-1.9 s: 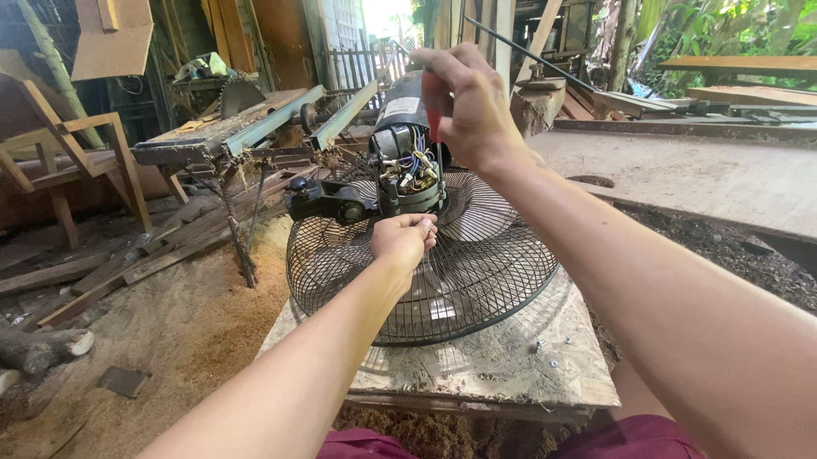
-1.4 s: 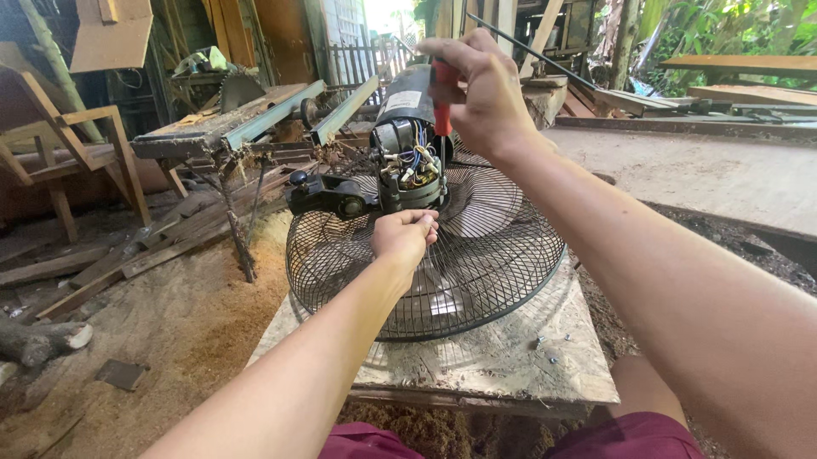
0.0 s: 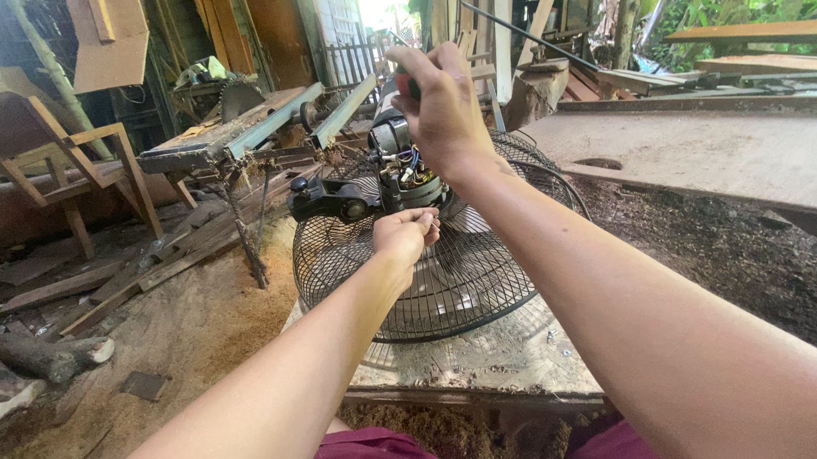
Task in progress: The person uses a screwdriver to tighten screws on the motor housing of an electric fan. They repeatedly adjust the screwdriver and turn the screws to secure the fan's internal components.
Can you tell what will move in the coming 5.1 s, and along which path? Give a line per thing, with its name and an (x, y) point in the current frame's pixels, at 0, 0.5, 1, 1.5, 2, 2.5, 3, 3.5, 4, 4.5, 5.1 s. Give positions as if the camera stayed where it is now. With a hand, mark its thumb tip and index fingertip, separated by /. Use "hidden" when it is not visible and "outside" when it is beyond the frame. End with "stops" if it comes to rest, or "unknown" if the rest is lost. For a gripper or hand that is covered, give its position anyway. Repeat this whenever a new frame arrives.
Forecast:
red-handled screwdriver: (405, 89) (416, 87) (420, 85) (424, 83) (424, 81) (422, 83) (428, 79) (438, 104) (437, 114) stops
left hand: (429, 215)/(438, 214) (429, 215)/(437, 214) (429, 215)/(438, 213) (428, 217)/(437, 215) (428, 217)/(436, 215) (428, 216)/(436, 215) (424, 212)/(433, 212) (423, 194)/(430, 191) (423, 186)/(430, 182) stops
right hand: (401, 96)/(388, 56) (402, 100)/(400, 48) (411, 98)/(408, 45) (414, 95)/(413, 42) (415, 95)/(414, 42) (414, 97)/(411, 45) (421, 89)/(417, 37) (429, 78)/(417, 29) (431, 83)/(416, 41) (432, 86)/(409, 47) (423, 91)/(405, 60)

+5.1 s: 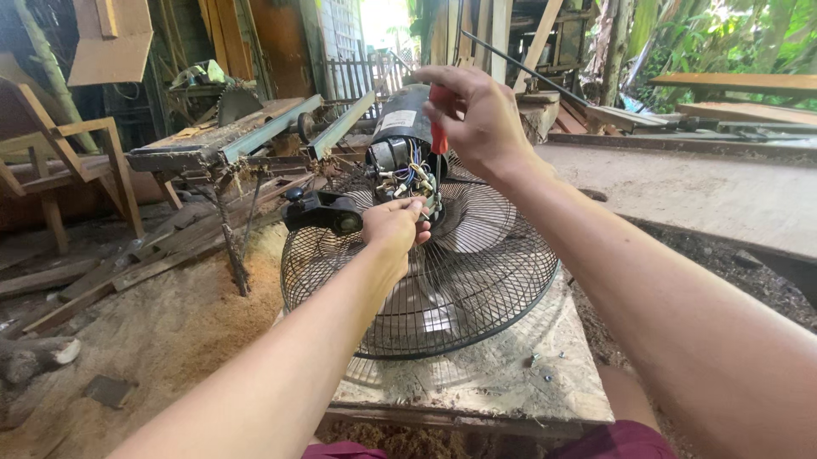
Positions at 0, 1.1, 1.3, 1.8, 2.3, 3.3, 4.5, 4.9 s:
left hand: (418, 204)/(425, 201) (411, 213)/(417, 210) (415, 219)/(421, 217) (412, 219)/(416, 215) stops
right hand: (430, 116)/(415, 84) (449, 114)/(413, 80) (420, 117)/(408, 81) (421, 119)/(413, 87) (444, 108)/(432, 75) (452, 104)/(447, 71) (416, 117)/(407, 85) (435, 113)/(410, 93)

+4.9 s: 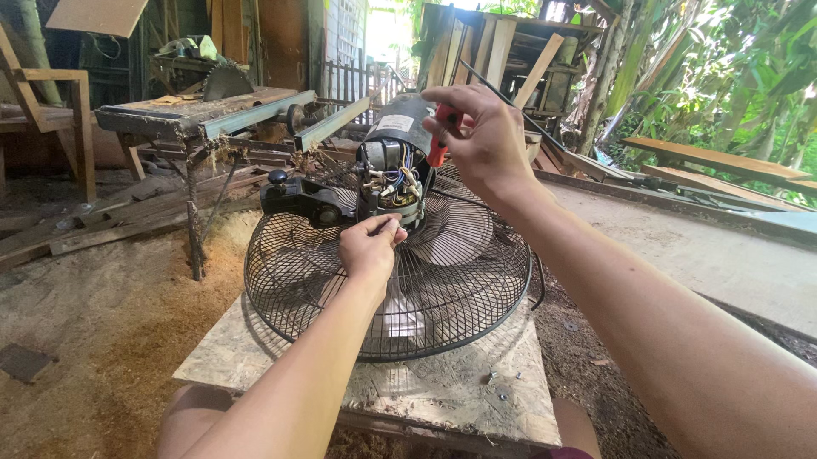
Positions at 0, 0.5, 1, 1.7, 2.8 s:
red-handled screwdriver: (438, 149) (443, 148) (441, 151) (442, 151) (454, 153)
right hand: (442, 122)/(422, 99) (452, 119)/(451, 93) (449, 121)/(438, 89) (440, 129)/(438, 95) (459, 134)/(472, 109)

